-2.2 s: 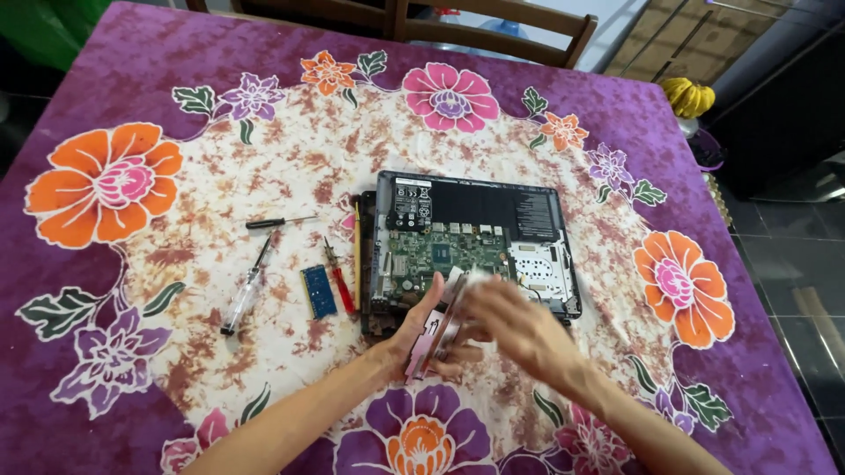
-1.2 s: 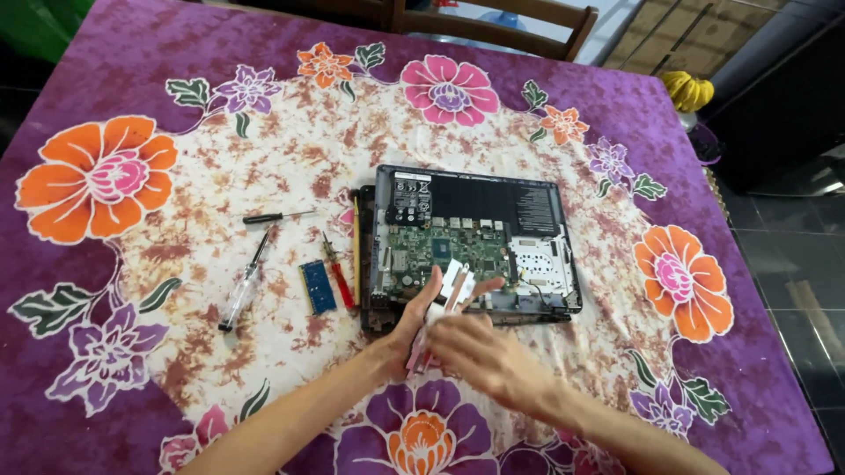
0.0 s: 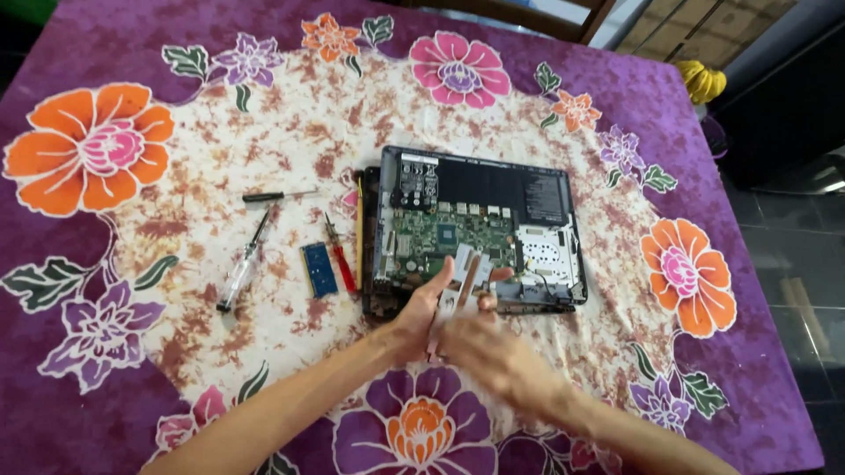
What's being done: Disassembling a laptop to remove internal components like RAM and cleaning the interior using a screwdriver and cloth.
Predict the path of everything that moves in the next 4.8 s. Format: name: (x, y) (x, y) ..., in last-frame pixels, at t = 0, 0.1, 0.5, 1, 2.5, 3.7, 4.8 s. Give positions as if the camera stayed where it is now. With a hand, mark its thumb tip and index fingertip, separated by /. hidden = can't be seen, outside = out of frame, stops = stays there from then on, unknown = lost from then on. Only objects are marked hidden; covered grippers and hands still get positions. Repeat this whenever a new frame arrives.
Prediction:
silver heatsink plate with copper pipe: (461, 293) (460, 300) (459, 300) (458, 302) (458, 304) (467, 296) (475, 322)
crumpled white tissue: (440, 338) (463, 291) (452, 334) (468, 322) (489, 262) (456, 312) (526, 280)
left hand: (454, 254)/(512, 274) (455, 256)/(512, 278) (449, 255)/(509, 276) (449, 254)/(509, 270) (462, 262)/(497, 302) (458, 261)/(515, 284) (482, 318)/(509, 297)
right hand: (469, 362)/(436, 347) (472, 333)/(456, 310) (479, 371)/(444, 359) (504, 352)/(458, 338) (503, 308)/(473, 283) (476, 358)/(442, 341) (541, 302)/(532, 301)

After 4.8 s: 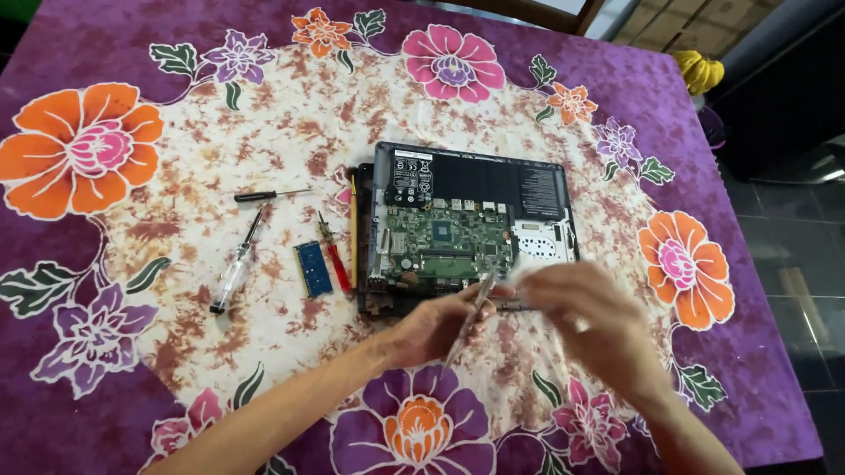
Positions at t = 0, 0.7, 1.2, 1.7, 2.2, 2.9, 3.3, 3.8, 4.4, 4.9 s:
silver heatsink plate with copper pipe: (470, 319) (489, 353) (490, 362) (479, 363) (461, 323) (517, 253) (488, 227) (474, 226) stops
crumpled white tissue: (520, 277) (508, 291) (458, 273) (291, 235) (304, 229) stops
left hand: (477, 315)/(504, 294) (493, 329)/(503, 278) (495, 323)/(499, 304) (501, 326)/(499, 293) (473, 310)/(495, 290) (431, 259)/(434, 241) (410, 222)/(405, 206) (398, 224)/(409, 218) (403, 225)/(410, 222) (400, 229)/(405, 225)
right hand: (535, 299)/(527, 298) (513, 320)/(489, 314) (466, 313)/(447, 312) (293, 249)/(277, 226) (519, 284)/(499, 276) (542, 243)/(535, 240) (524, 229)/(521, 218) (516, 227)/(518, 218) (515, 231)/(515, 221) (511, 234)/(512, 227)

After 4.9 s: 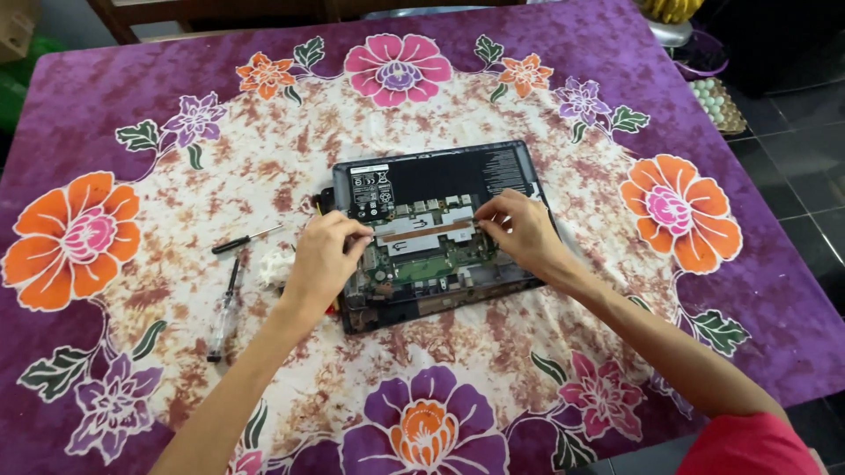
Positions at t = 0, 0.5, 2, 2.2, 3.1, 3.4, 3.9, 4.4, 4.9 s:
silver heatsink plate with copper pipe: (425, 232) (430, 232) (423, 239) (406, 245) (416, 239) stops
red-handled screwdriver: (311, 298) (311, 298) (311, 298) (311, 298) (318, 251) (402, 206) (454, 226) (473, 240) (466, 222)
left hand: (369, 243)/(372, 239) (387, 243)/(390, 234) (413, 264)/(409, 242) (366, 231)/(376, 218) (264, 279)/(266, 264) (325, 256)/(332, 252) (400, 271)/(408, 266) (428, 281)/(431, 278) (414, 243)/(408, 242)
right hand: (479, 223)/(478, 215) (480, 226)/(478, 221) (455, 241)/(454, 221) (445, 237)/(437, 223) (318, 254)/(299, 245) (399, 217)/(391, 205) (446, 243)/(436, 229) (455, 261)/(451, 240) (449, 233)/(456, 222)

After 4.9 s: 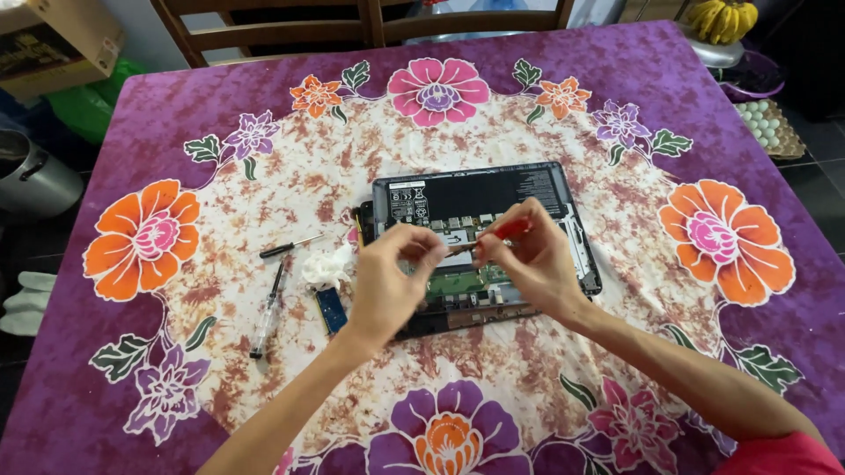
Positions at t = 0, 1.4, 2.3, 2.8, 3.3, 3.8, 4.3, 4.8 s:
red-handled screwdriver: (499, 234) (501, 223) (503, 250) (517, 256) (521, 255) (515, 308) (513, 235) (462, 203)
left hand: (449, 252)/(443, 251) (439, 260)/(427, 255) (443, 248)/(436, 239) (447, 258)/(451, 244) (447, 264)/(452, 252) (445, 268)/(455, 256) (460, 277)/(466, 258) (508, 308)/(480, 258)
right hand: (482, 243)/(490, 233) (496, 235)/(506, 222) (492, 257)/(511, 247) (505, 263)/(521, 249) (517, 263)/(532, 250) (511, 308)/(522, 304) (513, 250)/(524, 233) (469, 218)/(465, 205)

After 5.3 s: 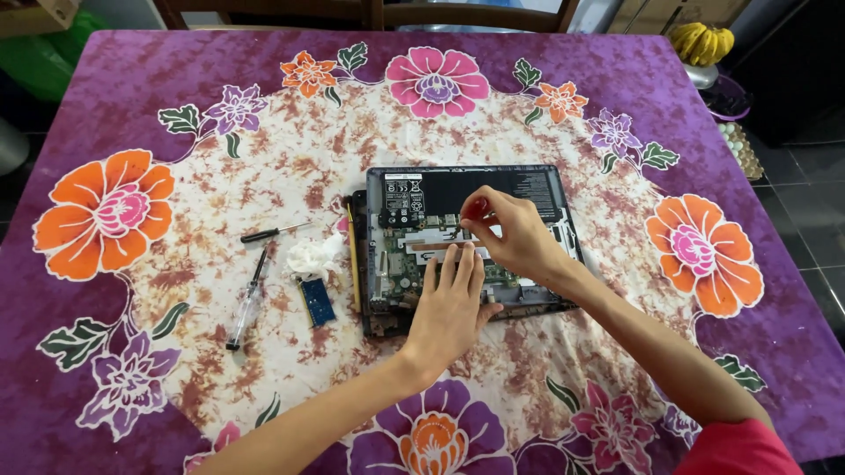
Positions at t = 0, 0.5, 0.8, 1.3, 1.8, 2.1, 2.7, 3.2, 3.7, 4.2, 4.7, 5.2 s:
left hand: (506, 305)/(479, 258) (445, 269)/(455, 260) (468, 231)/(443, 198) (466, 222)/(449, 187) (472, 223)/(456, 181) (466, 220)/(463, 173) (476, 228)/(469, 172) stops
right hand: (468, 227)/(460, 211) (459, 223)/(472, 224) (451, 205)/(476, 219) (448, 209)/(467, 209) (450, 209)/(472, 209) (461, 214)/(464, 208) (459, 215)/(480, 207) (465, 222)/(473, 211) (452, 217)/(482, 206) (463, 225)/(475, 211) (459, 231)/(465, 206) (457, 221)/(489, 212)

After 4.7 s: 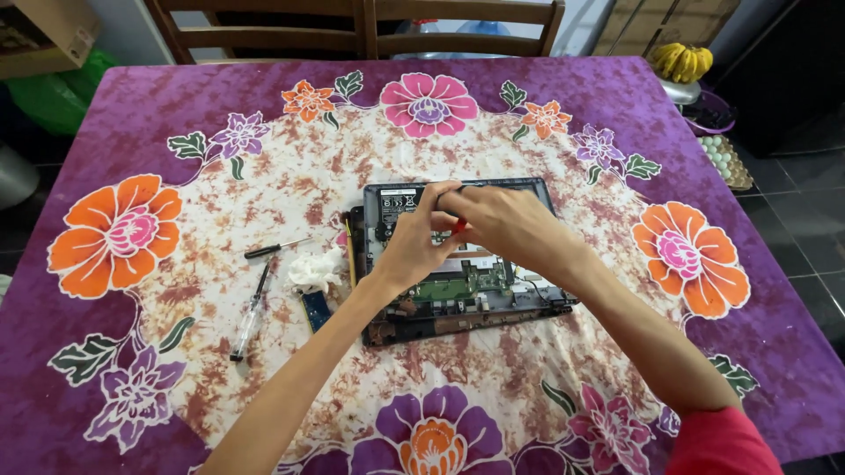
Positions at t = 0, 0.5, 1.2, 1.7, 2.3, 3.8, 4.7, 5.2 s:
red-handled screwdriver: (458, 226) (465, 216) (458, 226) (461, 219) (462, 220) (484, 235) (482, 228) (480, 226)
left hand: (469, 240)/(464, 189) (464, 241)/(462, 187) (465, 242)/(459, 193) (458, 243)/(460, 192) (459, 233)/(457, 195) (450, 244)/(450, 241) (419, 232)/(423, 235) (421, 244)/(423, 238)
right hand: (451, 240)/(456, 216) (449, 230)/(479, 221) (447, 240)/(457, 218) (455, 231)/(474, 218) (460, 212)/(475, 211) (493, 222)/(484, 229) (498, 224)/(491, 217) (497, 220)/(490, 212)

